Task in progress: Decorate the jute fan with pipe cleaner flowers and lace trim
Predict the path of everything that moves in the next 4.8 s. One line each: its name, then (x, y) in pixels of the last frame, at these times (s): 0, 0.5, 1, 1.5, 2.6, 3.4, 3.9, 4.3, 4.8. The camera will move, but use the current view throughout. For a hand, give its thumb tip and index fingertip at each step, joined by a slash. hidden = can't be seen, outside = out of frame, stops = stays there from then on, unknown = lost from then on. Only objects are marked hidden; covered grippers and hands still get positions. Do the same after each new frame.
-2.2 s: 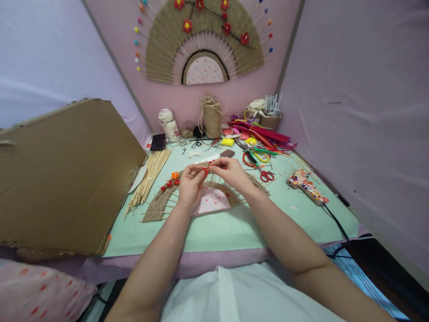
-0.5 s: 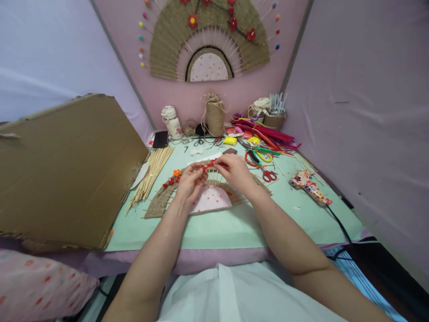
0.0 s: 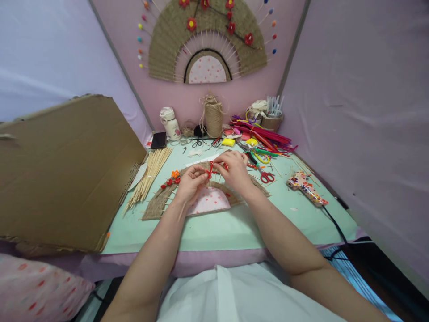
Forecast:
red pipe cleaner flower: (209, 174) (206, 169) (209, 172) (210, 177) (207, 173) (219, 185) (209, 175) (221, 187) (222, 192)
left hand: (211, 174)/(203, 170) (206, 171)/(198, 170) (209, 173)/(201, 172) (210, 178)/(202, 175) (208, 173)/(200, 172) (220, 186)/(211, 185) (206, 178)/(200, 185) (216, 199)/(220, 195) (216, 204)/(220, 204)
right hand: (215, 163)/(214, 163) (209, 169)/(209, 172) (211, 170)/(211, 174) (212, 175)/(211, 176) (210, 174)/(210, 170) (226, 183)/(221, 191) (230, 173)/(232, 175) (219, 185)/(225, 190) (219, 194)/(222, 189)

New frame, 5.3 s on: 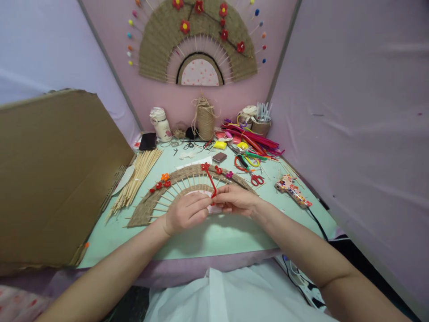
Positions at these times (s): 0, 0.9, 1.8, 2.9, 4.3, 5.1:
red pipe cleaner flower: (214, 196) (217, 206) (200, 172) (200, 175) (202, 175) (198, 176)
left hand: (206, 208)/(216, 204) (218, 207)/(205, 208) (199, 174)/(192, 177) (198, 176)/(192, 175) (199, 176)/(194, 172) (196, 178)/(189, 171)
right hand: (212, 201)/(214, 200) (227, 211)/(221, 210) (203, 175)/(205, 173) (203, 175)/(204, 181) (207, 170)/(206, 174) (203, 173)/(202, 178)

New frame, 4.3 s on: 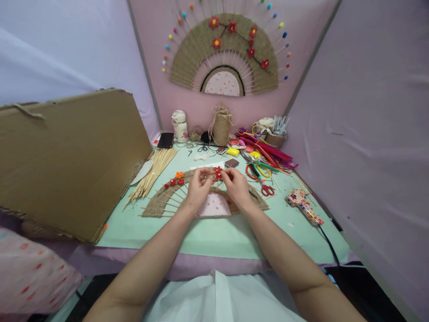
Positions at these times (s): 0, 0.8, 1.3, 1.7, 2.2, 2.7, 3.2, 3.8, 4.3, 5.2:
red pipe cleaner flower: (217, 177) (213, 177) (214, 178) (214, 178) (215, 181) (213, 176) (217, 175) (220, 182) (218, 187) (217, 184)
left hand: (214, 177)/(210, 173) (210, 180)/(204, 172) (213, 180)/(207, 173) (212, 178)/(207, 172) (214, 181)/(209, 175) (211, 175)/(204, 171) (211, 177)/(208, 174) (215, 177)/(214, 175) (220, 181)/(217, 182) (217, 179)/(211, 177)
right hand: (221, 173)/(220, 177) (218, 175)/(216, 180) (218, 179)/(217, 181) (218, 175)/(215, 178) (218, 179)/(217, 181) (227, 168)/(223, 170) (220, 175)/(219, 181) (221, 177)/(221, 179) stops

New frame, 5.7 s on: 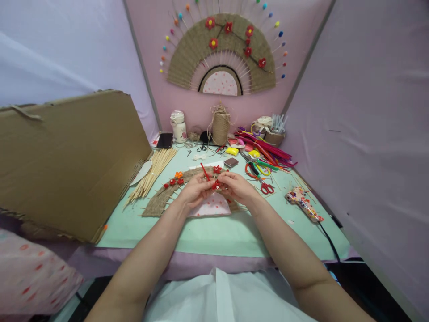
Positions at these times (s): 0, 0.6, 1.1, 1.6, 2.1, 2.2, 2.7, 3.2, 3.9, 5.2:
red pipe cleaner flower: (216, 184) (214, 187) (215, 183) (216, 189) (214, 194) (214, 193) (217, 185) (216, 177) (208, 175) (205, 171)
left hand: (217, 180)/(212, 175) (217, 184)/(213, 178) (216, 181)/(209, 176) (219, 186)/(213, 181) (218, 191)/(212, 186) (217, 191)/(212, 186) (215, 184)/(215, 179) (215, 180)/(213, 174) (210, 177)/(207, 172) (205, 173)/(202, 169)
right hand: (218, 177)/(219, 180) (217, 187)/(221, 185) (217, 179)/(216, 183) (217, 185)/(216, 189) (215, 192)/(217, 194) (214, 191)/(216, 193) (215, 184)/(221, 186) (218, 175)/(218, 176) (226, 175)/(227, 183) (270, 189)/(268, 188)

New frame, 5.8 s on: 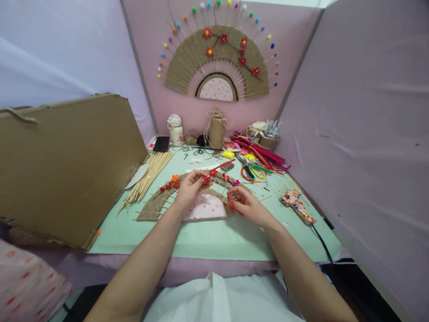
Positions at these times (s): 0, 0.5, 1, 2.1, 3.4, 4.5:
red pipe cleaner flower: (206, 180) (212, 186) (213, 191) (214, 192) (204, 180) (214, 184)
small red-handled scissors: (231, 200) (229, 203) (227, 207) (228, 209) (257, 184) (259, 188)
left hand: (208, 177)/(205, 177) (214, 184)/(213, 183) (217, 190)/(214, 188) (219, 191)/(219, 191) (204, 179)/(202, 177) (213, 186)/(213, 183)
right hand: (229, 202)/(229, 195) (225, 207)/(226, 198) (222, 209)/(225, 203) (223, 213)/(225, 207) (257, 187)/(261, 185) (217, 183)/(216, 183)

